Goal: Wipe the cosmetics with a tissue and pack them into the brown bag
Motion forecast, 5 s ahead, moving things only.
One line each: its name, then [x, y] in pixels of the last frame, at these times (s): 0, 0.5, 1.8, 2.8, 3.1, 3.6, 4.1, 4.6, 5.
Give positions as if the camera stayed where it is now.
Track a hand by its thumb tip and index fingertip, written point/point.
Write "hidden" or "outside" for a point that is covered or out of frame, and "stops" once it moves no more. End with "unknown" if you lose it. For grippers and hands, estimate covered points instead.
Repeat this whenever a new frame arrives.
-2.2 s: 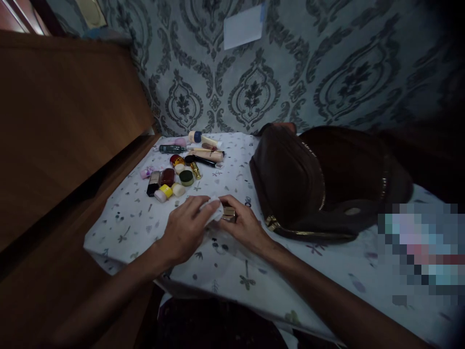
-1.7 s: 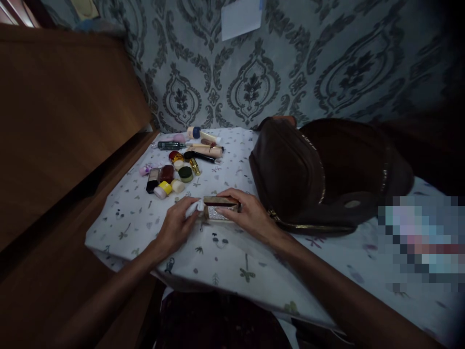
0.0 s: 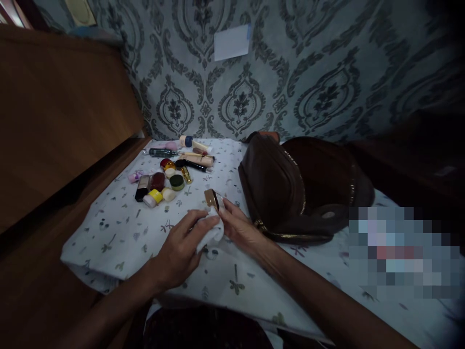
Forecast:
square gold compact case: [214, 204] [216, 224] [211, 213] [216, 206] [216, 210] [216, 224] [217, 209] [216, 207] [216, 205]
white tissue: [213, 231] [196, 205] [191, 210] [201, 225] [188, 216] [210, 214] [196, 225] [189, 211] [200, 221]
left hand: [202, 236]/[222, 219] [198, 205]/[205, 194] [190, 211]/[201, 200] [189, 234]/[206, 228] [182, 220]/[196, 211] [201, 216]/[219, 206] [191, 228]/[206, 220] [191, 211]/[195, 202] [198, 223]/[207, 211]
right hand: [217, 206]/[208, 198] [214, 226]/[203, 215] [219, 203]/[212, 206] [223, 198]/[212, 200] [223, 198]/[205, 202] [215, 201]/[203, 214] [220, 199]/[211, 202] [220, 198]/[217, 200] [220, 198]/[218, 200]

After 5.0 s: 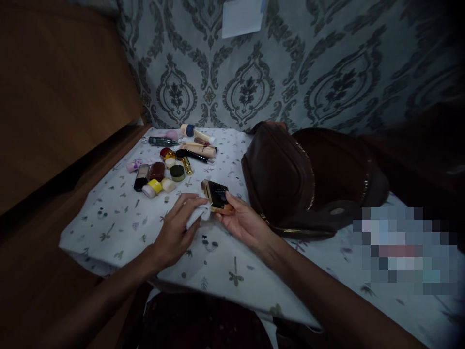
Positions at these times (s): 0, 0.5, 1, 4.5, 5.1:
square gold compact case: [217, 197] [216, 197] [221, 201] [286, 161] [291, 162]
right hand: [222, 191]/[220, 192] [224, 189]/[207, 195] [229, 191]/[219, 189] [312, 171]/[297, 158] [319, 171]/[302, 159]

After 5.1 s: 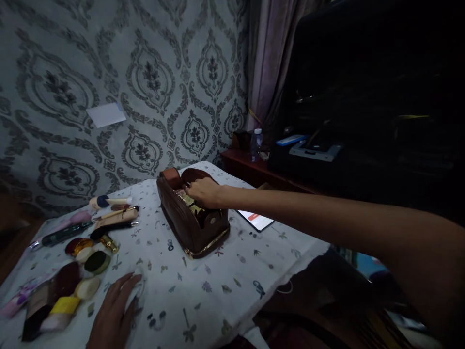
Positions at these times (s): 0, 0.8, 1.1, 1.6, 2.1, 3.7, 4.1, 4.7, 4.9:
white tissue: [136, 289] [137, 291] [135, 293] [135, 295] [133, 294] hidden hidden [45, 253] [106, 255]
dark red bottle with white cap: [65, 278] [65, 278] [65, 278] [65, 278] [65, 278] [65, 278] [69, 274] [69, 269] [124, 271]
right hand: [198, 199]/[189, 195] [200, 211]/[198, 214] [197, 217]/[203, 222] [218, 250]/[200, 233] [204, 256]/[193, 251] [127, 251]/[120, 258] [125, 250]/[119, 254] [116, 252]/[112, 254] [120, 242]/[116, 244]

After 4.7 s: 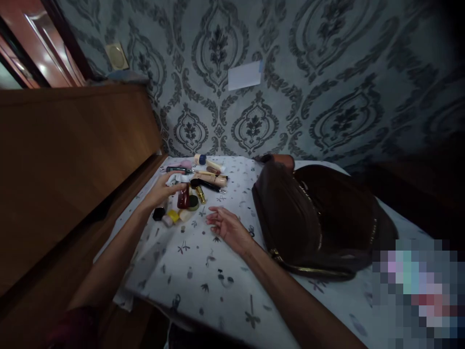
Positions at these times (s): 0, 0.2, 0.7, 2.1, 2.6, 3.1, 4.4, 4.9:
white tissue: [178, 180] [206, 205] [204, 216] [205, 218] [221, 227] [208, 242] [210, 226] [204, 231]
dark red bottle with white cap: [183, 198] [213, 225] [218, 244] [217, 240] [221, 237] [221, 232] [223, 228] [221, 228]
left hand: [187, 185]/[185, 174] [210, 211]/[215, 201] [215, 218]/[213, 215] [209, 211]/[210, 213] [224, 232]/[229, 227] [209, 247]/[214, 244] [213, 228]/[214, 226] [208, 233]/[208, 233]
right hand: [217, 209]/[210, 208] [223, 204]/[215, 202] [214, 227]/[214, 221] [220, 223]/[218, 221] [225, 218]/[223, 219] [224, 220]/[224, 218] [225, 221]/[224, 219] [227, 221]/[227, 214]

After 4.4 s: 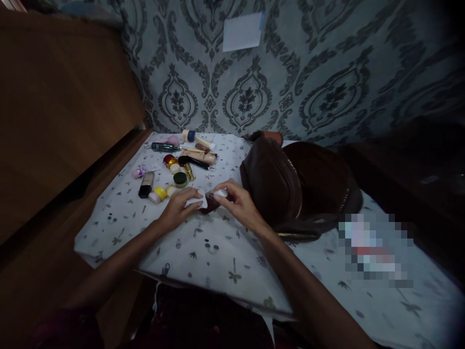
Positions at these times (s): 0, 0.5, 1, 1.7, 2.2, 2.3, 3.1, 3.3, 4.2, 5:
white tissue: [199, 201] [193, 206] [199, 199] [192, 207] [201, 198] [204, 199] [200, 202] [205, 202] [208, 198] [211, 210]
dark red bottle with white cap: [211, 202] [210, 202] [208, 206] [208, 204] [212, 202] [214, 201] [215, 200] [216, 205] [215, 204] [221, 200]
left hand: [203, 202]/[203, 200] [197, 207]/[197, 207] [205, 201]/[206, 197] [198, 203]/[197, 204] [208, 197]/[207, 195] [210, 198]/[209, 196] [206, 201]/[205, 201] [212, 200]/[212, 196] [212, 197]/[212, 196] [214, 206]/[214, 208]
right hand: [215, 195]/[214, 193] [216, 195]/[216, 188] [214, 198]/[210, 192] [210, 199]/[209, 195] [212, 198]/[213, 194] [213, 195]/[215, 192] [213, 196]/[218, 194] [213, 194]/[219, 195] [216, 192]/[214, 189] [222, 188]/[220, 181]

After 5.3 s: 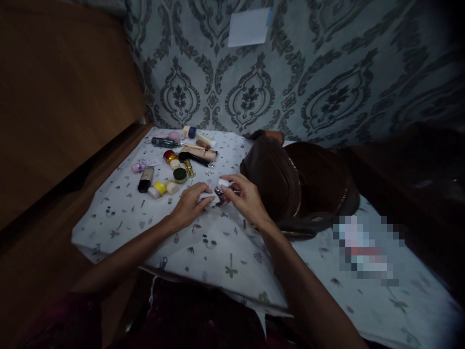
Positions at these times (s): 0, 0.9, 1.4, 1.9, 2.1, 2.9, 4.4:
white tissue: [209, 198] [214, 184] [220, 184] [211, 185] [213, 190] [210, 207] [213, 213]
dark red bottle with white cap: [221, 194] [224, 196] [223, 195] [221, 195] [223, 195] [243, 182] [319, 194]
left hand: [215, 197]/[213, 196] [219, 185]/[218, 183] [224, 182]/[220, 183] [217, 180]/[214, 189] [215, 189]/[216, 191] [221, 202]/[218, 196] [223, 205]/[218, 206]
right hand: [222, 186]/[219, 180] [220, 194]/[221, 187] [215, 195]/[219, 195] [217, 194]/[219, 193] [219, 192]/[216, 176] [257, 178]/[255, 168] [311, 191]/[319, 188]

